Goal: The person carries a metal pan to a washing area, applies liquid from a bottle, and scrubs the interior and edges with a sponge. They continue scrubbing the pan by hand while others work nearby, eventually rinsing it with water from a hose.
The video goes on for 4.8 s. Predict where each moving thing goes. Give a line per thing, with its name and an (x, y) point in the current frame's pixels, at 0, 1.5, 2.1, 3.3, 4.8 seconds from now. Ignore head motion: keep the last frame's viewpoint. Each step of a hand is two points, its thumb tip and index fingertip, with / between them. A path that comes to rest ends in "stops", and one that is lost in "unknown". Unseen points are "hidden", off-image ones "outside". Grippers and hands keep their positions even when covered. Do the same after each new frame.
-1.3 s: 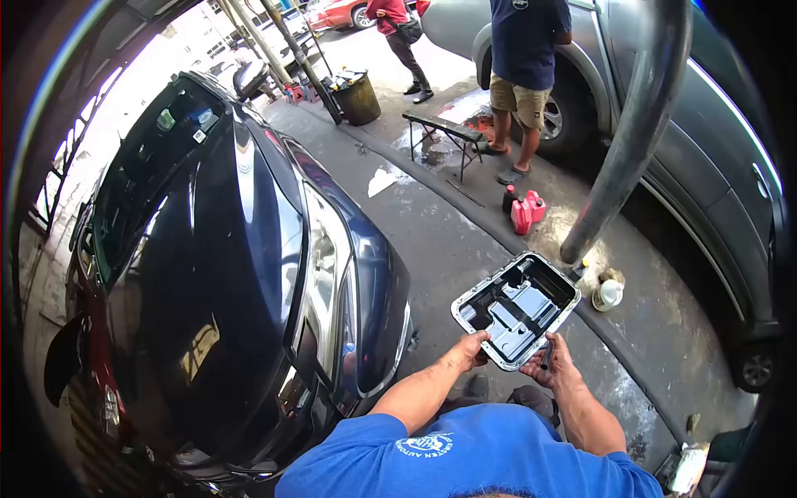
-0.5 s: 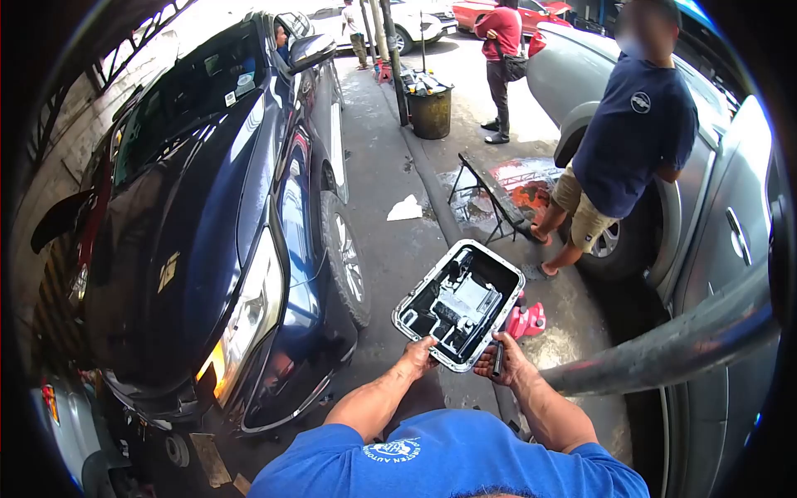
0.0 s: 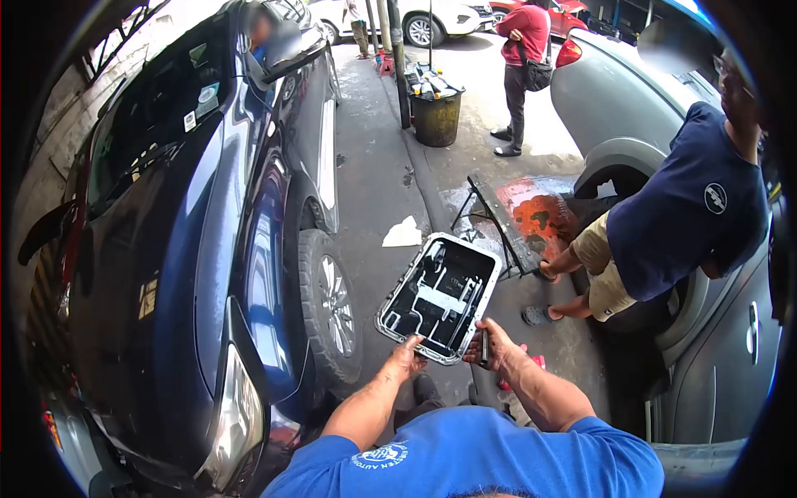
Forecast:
metal oil pan: (440, 296) (368, 95) (359, 73) (357, 42) (335, 30)
left hand: (421, 336)/(425, 338) (364, 108)/(366, 111) (358, 81)/(360, 82) (356, 44)/(358, 46) (337, 32)/(337, 33)
right hand: (477, 323)/(460, 337) (444, 112)/(444, 123) (418, 71)/(420, 78) (389, 55)/(390, 57) (353, 28)/(355, 29)

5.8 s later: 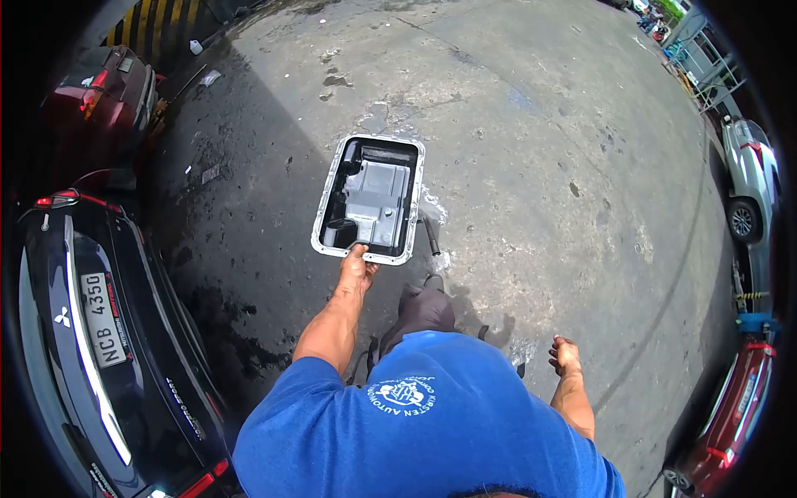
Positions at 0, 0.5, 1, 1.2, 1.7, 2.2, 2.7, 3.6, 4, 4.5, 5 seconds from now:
metal oil pan: (370, 199) (403, 57) (390, 5) outside outside outside outside outside outside stops
left hand: (365, 247)/(367, 244) (404, 73)/(406, 76) (392, 13)/(394, 16) outside outside outside outside outside outside stops
right hand: (555, 336)/(555, 337) (586, 202)/(586, 212) (505, 8)/(511, 13) (492, 7)/(497, 13) outside outside outside outside stops

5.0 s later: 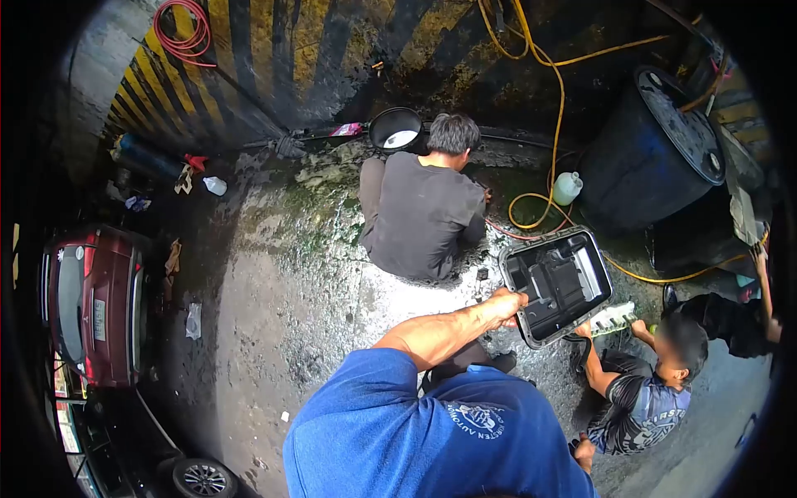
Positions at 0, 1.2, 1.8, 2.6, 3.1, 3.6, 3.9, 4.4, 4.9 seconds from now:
metal oil pan: (557, 285) (539, 265) (546, 262) (538, 258) (524, 269) (548, 274) (559, 265) (561, 245) (557, 238)
left hand: (526, 299)/(523, 309) (512, 278)/(511, 282) (516, 270)/(518, 280) (511, 269)/(512, 273) (503, 284)/(502, 287) (536, 292)/(537, 297) (552, 278)/(551, 282) (555, 250)/(554, 254) (547, 241)/(547, 244)
right hand: (583, 431)/(580, 432) (572, 390)/(575, 399) (530, 437)/(519, 445) (541, 430)/(535, 433) (563, 414)/(558, 420) (603, 393)/(598, 398) (590, 401)/(589, 406) (590, 369)/(590, 377) (587, 346)/(588, 351)

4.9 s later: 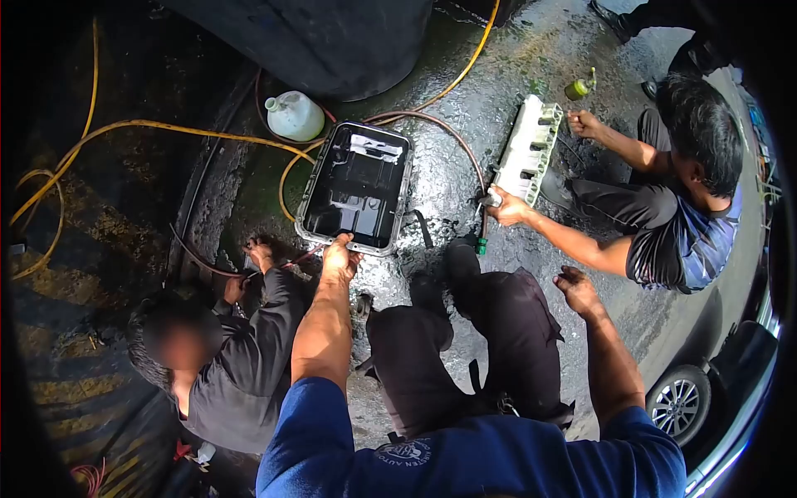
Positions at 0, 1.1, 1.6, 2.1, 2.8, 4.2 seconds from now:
metal oil pan: (356, 188) (360, 163) stops
green spray bottle: (578, 90) (578, 90) (578, 90) (578, 90) (589, 81) (437, 132)
left hand: (347, 232)/(351, 234) (333, 206)/(323, 218) unknown
right hand: (556, 280)/(563, 268) (521, 203)/(528, 191) (488, 184)/(492, 173) (499, 104)/(504, 102) (571, 68)/(590, 75) (448, 122)/(444, 115)

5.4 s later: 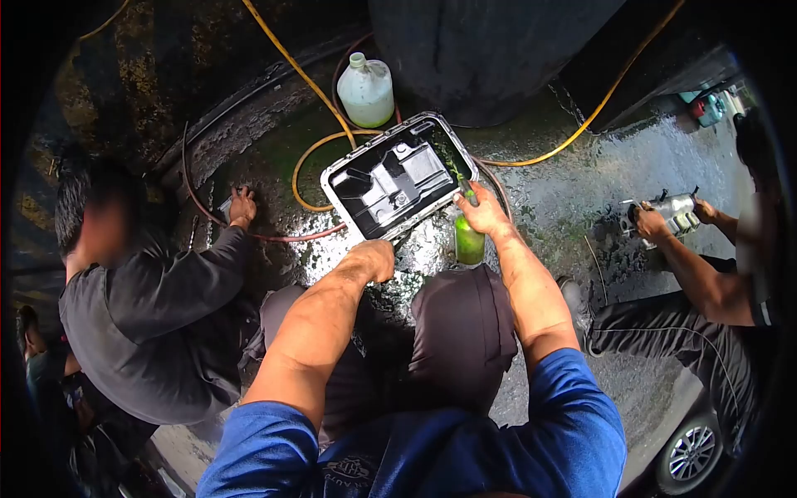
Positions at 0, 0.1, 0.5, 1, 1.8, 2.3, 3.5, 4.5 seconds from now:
green spray bottle: (470, 233) (474, 238) (456, 241) (418, 233) (457, 247) (482, 234) (400, 198) (427, 195)
left hand: (378, 270)/(378, 268) (376, 269)/(377, 268) (379, 266)/(380, 264) (382, 264)/(383, 260) (391, 260)/(388, 253) (392, 260)/(389, 251) (389, 272)/(393, 261) (385, 269)/(389, 263)
right hand: (455, 196)/(470, 184) (457, 203)/(471, 187) (436, 218)/(440, 201) (386, 215)/(383, 199) (436, 234)/(437, 222) (476, 198)/(489, 190) (367, 178)/(368, 162) (406, 164)/(415, 151)

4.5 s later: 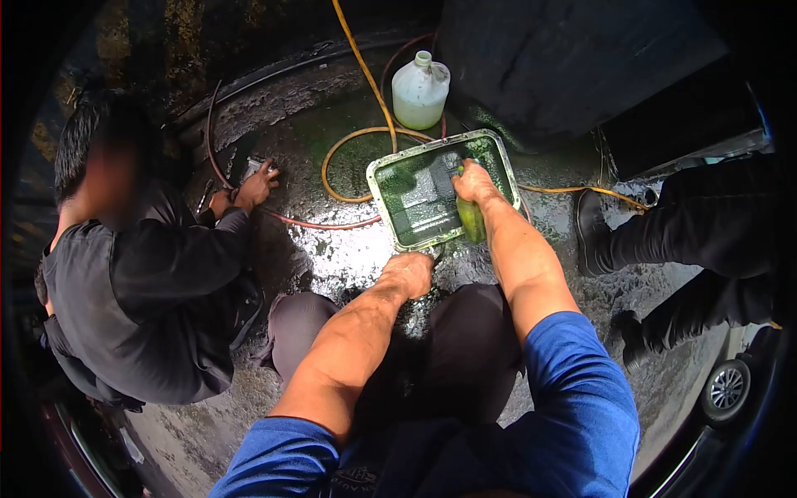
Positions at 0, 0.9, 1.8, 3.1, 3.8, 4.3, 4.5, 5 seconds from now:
green spray bottle: (470, 213) (483, 255) (530, 285) (504, 262) (489, 266) (478, 268) (477, 269) (470, 265)
left hand: (419, 279)/(422, 273) (420, 282)/(424, 277) (447, 241)/(439, 232) (454, 174)/(460, 176) (442, 167)/(452, 174) (432, 170)/(447, 173) stops
right hand: (454, 177)/(464, 166) (454, 242)/(451, 228) (508, 249)/(509, 237) (482, 228)/(486, 213) (470, 226)/(477, 209) (457, 230)/(463, 213) (451, 231)/(459, 215) (445, 224)/(453, 209)

